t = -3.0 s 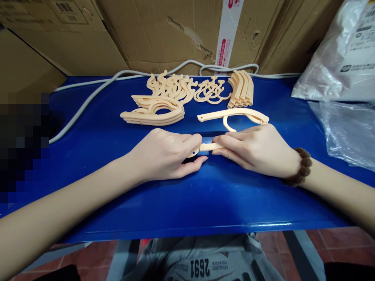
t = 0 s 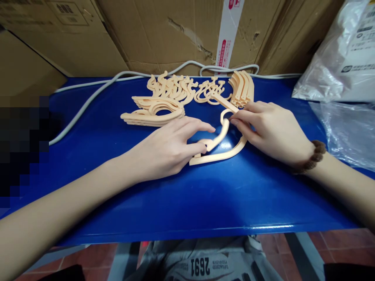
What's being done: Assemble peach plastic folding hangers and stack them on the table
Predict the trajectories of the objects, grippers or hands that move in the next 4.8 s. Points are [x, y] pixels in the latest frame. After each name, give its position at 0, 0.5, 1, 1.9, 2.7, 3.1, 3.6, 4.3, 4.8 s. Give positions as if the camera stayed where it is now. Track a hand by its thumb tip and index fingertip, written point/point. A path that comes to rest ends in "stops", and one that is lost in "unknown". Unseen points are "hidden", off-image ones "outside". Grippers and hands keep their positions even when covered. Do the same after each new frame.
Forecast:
peach folding hanger with hook: [229, 133] [228, 131] [227, 131] [223, 127] [218, 135] [215, 139] [215, 144] [202, 155] [198, 146]
small peach curved clip: [214, 141] [215, 142] [215, 143] [214, 144] [207, 144] [207, 146] [205, 143] [204, 139] [206, 137]
left hand: [197, 146]/[203, 152] [201, 152]/[200, 148] [203, 150]/[199, 146] [200, 144]/[200, 142] [200, 146]/[201, 143] [200, 147]/[202, 143] [199, 142]/[200, 136] [201, 147]/[198, 141] [196, 140]/[198, 139]
right hand: [233, 122]/[233, 123] [233, 123]/[235, 127] [233, 125]/[235, 126] [231, 127]/[232, 127] [227, 136]/[227, 135] [225, 141]/[228, 141] [221, 148]/[227, 148] [217, 168]/[209, 166] [221, 148]/[224, 144]

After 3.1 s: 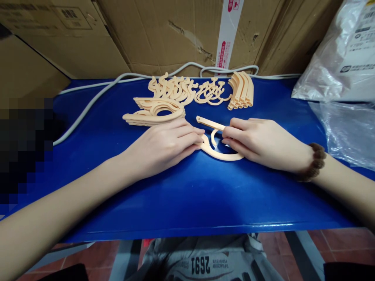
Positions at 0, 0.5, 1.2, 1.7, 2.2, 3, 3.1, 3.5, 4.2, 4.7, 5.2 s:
peach folding hanger with hook: [216, 139] [215, 144] [202, 155] [198, 145] [197, 148] [198, 149] [199, 149] [200, 150] [211, 152] [213, 154] [211, 148]
small peach curved clip: [207, 145] [206, 143] [205, 139] [206, 137] [205, 135] [203, 134] [203, 134] [204, 135] hidden hidden hidden
small peach curved clip: hidden hidden hidden hidden hidden [189, 90] [189, 90] [189, 87] [255, 112] [237, 135] [235, 134]
left hand: [201, 147]/[202, 143] [200, 142]/[201, 136] [201, 146]/[198, 141] [197, 140]/[199, 139] [195, 137]/[195, 137] [194, 134]/[193, 138] [194, 134]/[193, 138] [194, 134]/[193, 137] [218, 165]/[217, 146] [218, 162]/[220, 154] [214, 153]/[214, 152]
right hand: [225, 141]/[228, 141] [222, 147]/[227, 147] [217, 167]/[209, 165] [221, 147]/[225, 144] [219, 160]/[219, 154] [183, 85]/[197, 90] [181, 86]/[194, 88] [181, 76]/[193, 78] [243, 111]/[241, 114] [239, 136]/[241, 147] [238, 137]/[236, 146]

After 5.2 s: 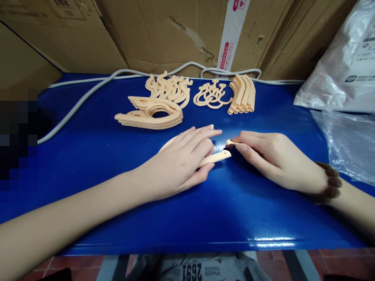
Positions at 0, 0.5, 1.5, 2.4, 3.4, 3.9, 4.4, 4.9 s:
small peach curved clip: [234, 143] [238, 149] [237, 151] [232, 154] [232, 155] [234, 158] [237, 159] [238, 160]
left hand: [211, 162]/[210, 161] [210, 162]/[212, 158] [215, 164]/[216, 160] [215, 164]/[216, 162] [215, 165]/[218, 162] [215, 167]/[215, 166] stops
right hand: [237, 147]/[234, 155] [231, 156]/[227, 161] [229, 159]/[225, 161] [231, 159]/[226, 147] [231, 160]/[226, 149] [229, 162]/[234, 152] [229, 161]/[242, 158] [229, 161]/[242, 158]

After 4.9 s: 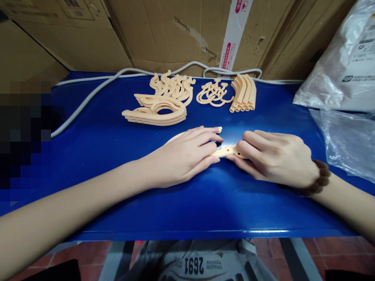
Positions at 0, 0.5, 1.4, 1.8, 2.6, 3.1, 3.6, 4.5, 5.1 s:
peach folding hanger with hook: [217, 154] [216, 152] [216, 151] [216, 151] [216, 151] [216, 151] [205, 160] [200, 152] [200, 153]
small peach curved clip: [240, 154] [238, 152] [240, 154] [240, 151] [239, 152] [239, 154] [245, 167] [241, 174] [239, 167]
left hand: [219, 159]/[215, 159] [219, 156]/[214, 158] [219, 155]/[215, 158] [218, 156]/[213, 159] [218, 156]/[214, 160] [218, 156]/[213, 161] [219, 173]/[206, 164] [205, 139]/[210, 131] [204, 140]/[213, 127]
right hand: [232, 154]/[244, 153] [230, 155]/[243, 155] [226, 160]/[244, 158] [227, 155]/[243, 160] [230, 154]/[244, 154] [227, 160]/[245, 156] [229, 175]/[251, 168] [236, 171]/[241, 176] [231, 177]/[238, 178]

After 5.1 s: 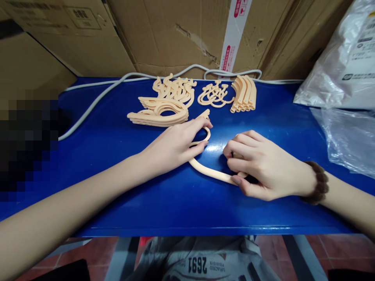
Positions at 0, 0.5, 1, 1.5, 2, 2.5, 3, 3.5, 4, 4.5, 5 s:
peach folding hanger with hook: [202, 152] [201, 153] [203, 155] [210, 149] [216, 153] [222, 152] [220, 153] [210, 116] [159, 69] [196, 123] [207, 140]
small peach curved clip: hidden hidden hidden hidden [201, 144] [211, 146] [209, 160] [197, 127] [151, 82] [179, 131] [190, 146]
small peach curved clip: [240, 165] [239, 157] [225, 166] [230, 159] [232, 145] [229, 146] [215, 144] [199, 105] [191, 110] [183, 114] hidden
left hand: [206, 140]/[214, 127] [205, 140]/[212, 130] [209, 141]/[214, 130] [202, 134]/[215, 130] [196, 133]/[211, 131] [202, 149]/[215, 136] [214, 169]/[227, 124] [204, 136]/[209, 89] [162, 88]/[150, 46] [183, 140]/[198, 106] [194, 154]/[214, 122]
right hand: [232, 175]/[239, 176] [241, 159]/[244, 147] [224, 194]/[224, 172] [238, 167]/[224, 166] [244, 146]/[231, 150] [234, 146]/[230, 141] [232, 160]/[228, 150] [246, 121]/[243, 124] [239, 132]/[236, 136] [236, 130]/[229, 132] [231, 140]/[236, 149]

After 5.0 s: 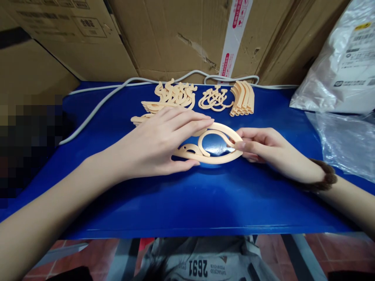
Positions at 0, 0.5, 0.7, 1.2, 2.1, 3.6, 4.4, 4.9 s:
peach folding hanger with hook: [208, 143] [210, 145] [211, 146] [200, 128] [163, 110] stops
small peach curved clip: [192, 149] [195, 151] [196, 153] [182, 135] hidden hidden hidden hidden
left hand: [196, 156]/[215, 126] [201, 161]/[223, 131] [202, 161]/[223, 131] [190, 145]/[201, 106] [162, 123]/[165, 96] [145, 122]/[151, 94] [142, 121]/[148, 96] [145, 104]/[143, 89]
right hand: [231, 144]/[236, 152] [229, 147]/[238, 153] [228, 149]/[239, 153] [235, 139]/[229, 137] [227, 160]/[220, 141] stops

